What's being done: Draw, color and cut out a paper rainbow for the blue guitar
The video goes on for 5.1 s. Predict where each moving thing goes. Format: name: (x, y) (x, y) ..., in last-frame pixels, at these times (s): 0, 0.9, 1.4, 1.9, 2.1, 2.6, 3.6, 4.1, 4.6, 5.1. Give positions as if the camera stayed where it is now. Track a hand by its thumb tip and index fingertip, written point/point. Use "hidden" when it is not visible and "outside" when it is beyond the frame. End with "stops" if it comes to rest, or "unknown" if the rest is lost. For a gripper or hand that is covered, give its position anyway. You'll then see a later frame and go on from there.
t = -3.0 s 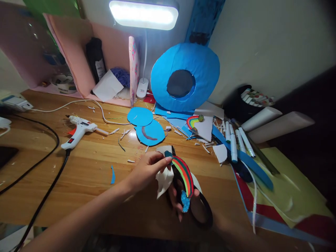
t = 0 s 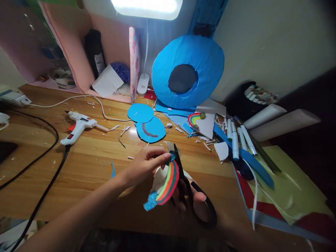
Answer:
paper rainbow with blue clouds: (169, 185) (167, 176) (164, 171) (148, 161) (150, 160) (149, 159) (151, 142) (150, 142) (150, 142) (152, 139)
black scissors: (184, 182) (184, 178) (182, 179) (180, 178) stops
irregular white paper offcut: (160, 178) hidden hidden (158, 168) stops
left hand: (172, 154)/(165, 168) (178, 165)/(172, 168) (179, 167)/(171, 163) (166, 152)/(165, 158) (167, 151)/(164, 163) (171, 152)/(168, 162) (167, 150)/(162, 156) (167, 149)/(164, 158) (168, 149)/(163, 158) (165, 147)/(161, 157)
right hand: (208, 196)/(181, 204) (203, 191)/(178, 197) (197, 190)/(174, 199) unknown

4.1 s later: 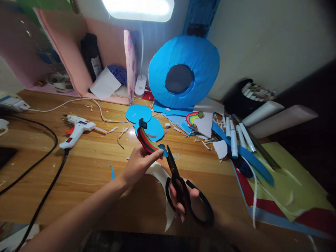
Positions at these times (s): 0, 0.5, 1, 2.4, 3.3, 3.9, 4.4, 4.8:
paper rainbow with blue clouds: (148, 143) (147, 143) (149, 140) (154, 138) (151, 151) (150, 147) (150, 147) (152, 150)
left hand: (164, 150)/(161, 159) (165, 150)/(161, 158) (162, 148)/(159, 157) (165, 154)/(162, 158) (170, 155)/(160, 170) (167, 153)/(154, 166) (168, 153)/(158, 168) (169, 155)/(164, 171)

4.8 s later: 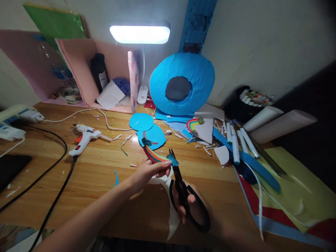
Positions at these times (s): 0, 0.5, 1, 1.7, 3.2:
paper rainbow with blue clouds: (154, 156) (162, 165) (177, 175) (188, 95) (165, 140)
black scissors: (180, 183) (203, 164) (222, 169) stops
left hand: (171, 161)/(166, 176) (171, 171)/(163, 185) (183, 194)/(175, 206) (159, 145)/(161, 152) (163, 147)/(161, 144)
right hand: (192, 198)/(174, 201) (203, 167)/(209, 171) (180, 174)/(180, 174) (198, 91)/(197, 92) (174, 144)/(171, 143)

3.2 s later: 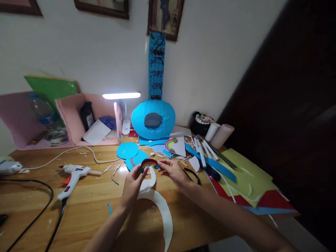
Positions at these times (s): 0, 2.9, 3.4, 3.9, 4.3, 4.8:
paper rainbow with blue clouds: (150, 162) (151, 176) (152, 176) (152, 175) (151, 176) (149, 175)
black scissors: (191, 175) (160, 190) stops
left hand: (149, 167)/(148, 166) (154, 174)/(150, 178) (153, 173)/(152, 177) (153, 174)/(151, 176) (152, 173)/(149, 176) (150, 172)/(149, 174)
right hand: (157, 163)/(155, 163) (172, 189)/(156, 207) unknown

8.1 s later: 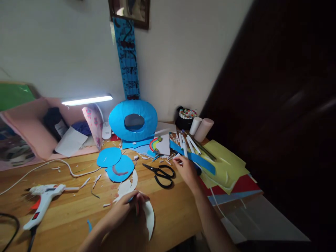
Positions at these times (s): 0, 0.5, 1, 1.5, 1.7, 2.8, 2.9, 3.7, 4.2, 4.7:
paper rainbow with blue clouds: (139, 200) (139, 204) (108, 238) (107, 230) (112, 241) (131, 196) (131, 200) (133, 189) (139, 190) (142, 189)
small white eraser: (136, 157) (136, 157) (134, 158) (133, 157) (142, 145) (151, 161) (154, 157) (146, 170) stops
left hand: (143, 193)/(148, 200) (143, 195)/(149, 203) (111, 224)/(122, 224) (110, 215)/(120, 218) (114, 220)/(125, 228) (147, 171)/(147, 176) (146, 174)/(147, 180) (129, 177)/(131, 176) (133, 181)/(133, 183) (133, 182)/(132, 181)
right hand: (175, 160)/(173, 161) (208, 186)/(209, 186) (135, 162)/(132, 156) (150, 174)/(143, 163) (142, 148)/(141, 144) (149, 164)/(149, 162) (152, 160)/(152, 158) (144, 177)/(144, 171) (141, 175)/(142, 171) (142, 174)/(143, 170)

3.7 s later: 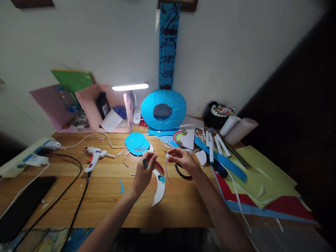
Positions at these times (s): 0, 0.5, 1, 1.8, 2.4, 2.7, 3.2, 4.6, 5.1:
paper rainbow with blue clouds: (157, 167) (162, 168) (164, 169) (160, 171) (154, 183) (151, 188) (147, 188) (147, 189) (148, 192)
small white eraser: (167, 155) (165, 156) (166, 154) (163, 158) (160, 178) (159, 179) (156, 186) (156, 182) (158, 183)
left hand: (155, 156)/(156, 156) (158, 160)/(157, 162) (157, 161)/(156, 160) (160, 164)/(157, 161) (159, 192)/(161, 185) (152, 205)/(156, 191) (143, 208)/(148, 187) (143, 192)/(141, 191) (136, 201)/(131, 210)
right hand: (168, 158)/(168, 155) (166, 156)/(166, 154) (167, 155)/(167, 154) (162, 159)/(161, 155) (161, 178)/(158, 180) (161, 181)/(157, 183) (157, 186)/(154, 188) (157, 185)/(158, 185) (158, 187)/(161, 187)

